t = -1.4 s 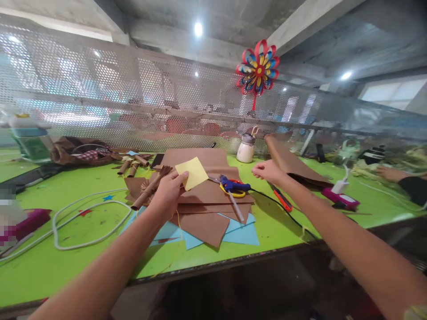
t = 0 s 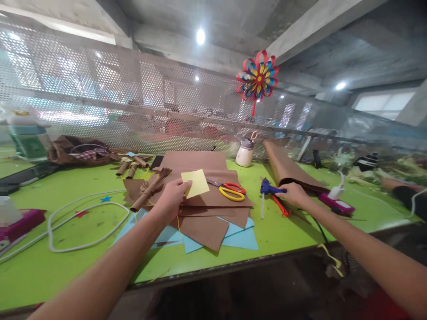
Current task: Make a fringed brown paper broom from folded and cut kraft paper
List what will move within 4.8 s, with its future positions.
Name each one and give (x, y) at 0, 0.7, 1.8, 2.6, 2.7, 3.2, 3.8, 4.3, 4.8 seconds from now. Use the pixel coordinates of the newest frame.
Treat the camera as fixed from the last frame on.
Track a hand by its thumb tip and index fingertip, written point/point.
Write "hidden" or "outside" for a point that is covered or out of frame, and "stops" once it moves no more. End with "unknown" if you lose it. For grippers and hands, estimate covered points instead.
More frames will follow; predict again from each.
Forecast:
yellow paper square: (195, 183) (197, 183) (194, 184) (170, 170) (170, 170) (170, 171) (179, 172) stops
blue hot glue gun: (270, 188) (257, 180) (260, 187) stops
red and yellow scissors: (228, 189) (228, 189) (222, 189) (204, 195) (205, 195) (207, 197) stops
left hand: (197, 181)/(197, 181) (198, 181)/(197, 181) (193, 183)/(196, 182) (168, 172)/(167, 169) (168, 173)/(166, 168) (168, 173)/(167, 168) (176, 174)/(177, 170) stops
right hand: (277, 193)/(277, 193) (266, 187)/(268, 186) (227, 193)/(227, 191) (222, 194)/(215, 189) (226, 193)/(218, 189) (221, 194)/(218, 201) (220, 183)/(206, 196) (217, 183)/(207, 197) (210, 199)/(199, 198)

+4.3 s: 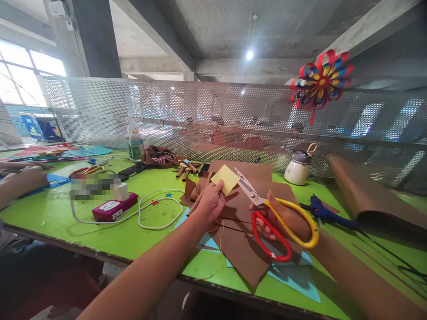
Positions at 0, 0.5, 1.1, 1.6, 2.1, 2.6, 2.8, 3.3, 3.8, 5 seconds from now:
yellow paper square: (225, 180) (226, 181) (233, 185) (233, 186) (233, 187) (228, 193) (227, 194) (245, 197) (255, 204) (252, 205)
red and yellow scissors: (268, 212) (265, 213) (265, 212) (265, 212) (267, 209) (272, 204) (270, 206) (282, 219) stops
left hand: (224, 181)/(226, 174) (224, 182)/(226, 176) (232, 187)/(235, 180) (231, 188)/(235, 184) (232, 188)/(235, 185) (228, 194)/(229, 192) (227, 195)/(227, 193) (244, 195)/(246, 193) (256, 203)/(256, 201) (253, 199)/(251, 202)
right hand: (266, 196)/(253, 209) (257, 212)/(245, 209) (255, 204)/(243, 206) (263, 195)/(246, 210) (263, 195)/(250, 208) (270, 204)/(268, 196) (269, 208)/(266, 199) (266, 197)/(262, 197) (262, 202)/(269, 212) (344, 267)/(338, 257)

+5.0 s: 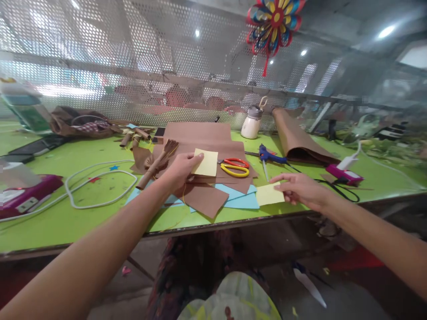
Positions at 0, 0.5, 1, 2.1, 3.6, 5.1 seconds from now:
yellow paper square: (206, 163) (207, 164) (206, 164) (211, 163) (212, 169) (214, 164)
yellow paper piece: (270, 194) (262, 200) stops
left hand: (206, 156)/(206, 160) (206, 157)/(206, 161) (208, 158)/(206, 161) (210, 162)/(210, 156) (215, 169)/(210, 166) (212, 163)/(209, 167)
right hand: (270, 190)/(268, 184) (261, 194)/(260, 188) (258, 194)/(257, 190) (214, 161)/(216, 162) (224, 165)/(216, 166) (218, 161)/(217, 164)

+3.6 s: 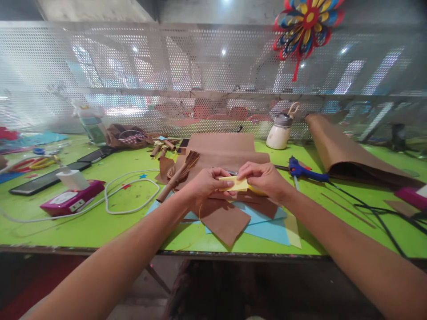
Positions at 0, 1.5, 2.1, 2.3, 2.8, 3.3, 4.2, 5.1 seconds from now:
yellow paper square: (234, 184) (236, 179) (234, 182) (235, 181) (237, 178) (233, 181) (239, 187) (243, 178)
left hand: (236, 185)/(231, 180) (234, 178)/(230, 181) (238, 181)/(236, 186) (240, 181)/(237, 185) (240, 182)/(236, 188) (240, 178)/(238, 185) (243, 183)/(244, 190) (240, 188)/(236, 196)
right hand: (247, 181)/(238, 181) (240, 176)/(240, 178) (239, 177)/(237, 178) (240, 176)/(240, 181) (241, 174)/(242, 176) (238, 176)/(238, 177) (238, 174)/(240, 177) (244, 166)/(245, 170)

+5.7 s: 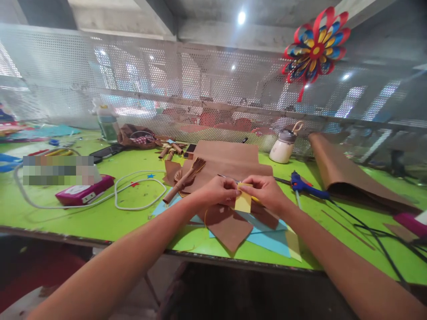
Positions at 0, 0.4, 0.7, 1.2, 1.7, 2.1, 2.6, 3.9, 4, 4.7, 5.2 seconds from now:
yellow paper square: (243, 200) (233, 174) (236, 177) (237, 178) (236, 178) (237, 178) (240, 180) (240, 180) (239, 180) (242, 179) (243, 178)
left hand: (245, 194)/(239, 195) (232, 175)/(225, 179) (237, 181)/(230, 181) (238, 184)/(230, 183) (237, 185)/(234, 180) (239, 185)/(236, 183) (242, 186)/(239, 186) (242, 187)/(237, 188) (242, 187)/(237, 188) stops
right hand: (241, 186)/(240, 187) (244, 188)/(237, 173) (242, 188)/(238, 185) (245, 183)/(242, 186) (244, 188)/(239, 188) (245, 183)/(243, 185) (246, 179)/(245, 181) (245, 180)/(245, 180) (244, 180)/(246, 176) (242, 182)/(244, 191) (243, 180)/(246, 190)

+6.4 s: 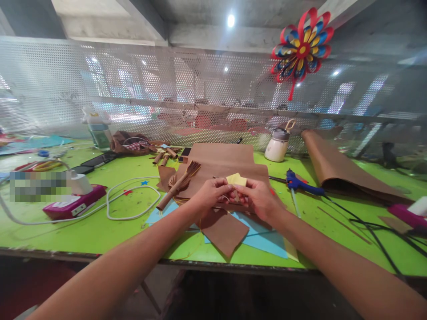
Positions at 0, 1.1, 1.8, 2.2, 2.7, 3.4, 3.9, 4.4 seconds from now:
yellow paper square: (236, 180) (234, 183) (240, 189) (239, 190) (238, 190) (238, 187) stops
left hand: (237, 187)/(232, 192) (232, 185)/(231, 189) (238, 195)/(237, 197) (240, 197)/(241, 201) (243, 197)/(245, 200) (243, 195)/(242, 199) (242, 193)/(240, 197) (241, 193)/(236, 198)
right hand: (235, 186)/(236, 190) (242, 190)/(236, 175) (246, 197)/(239, 195) (246, 196)/(243, 195) (241, 188)/(242, 186) (239, 187)/(241, 181) (238, 187)/(238, 179) (237, 190)/(240, 191)

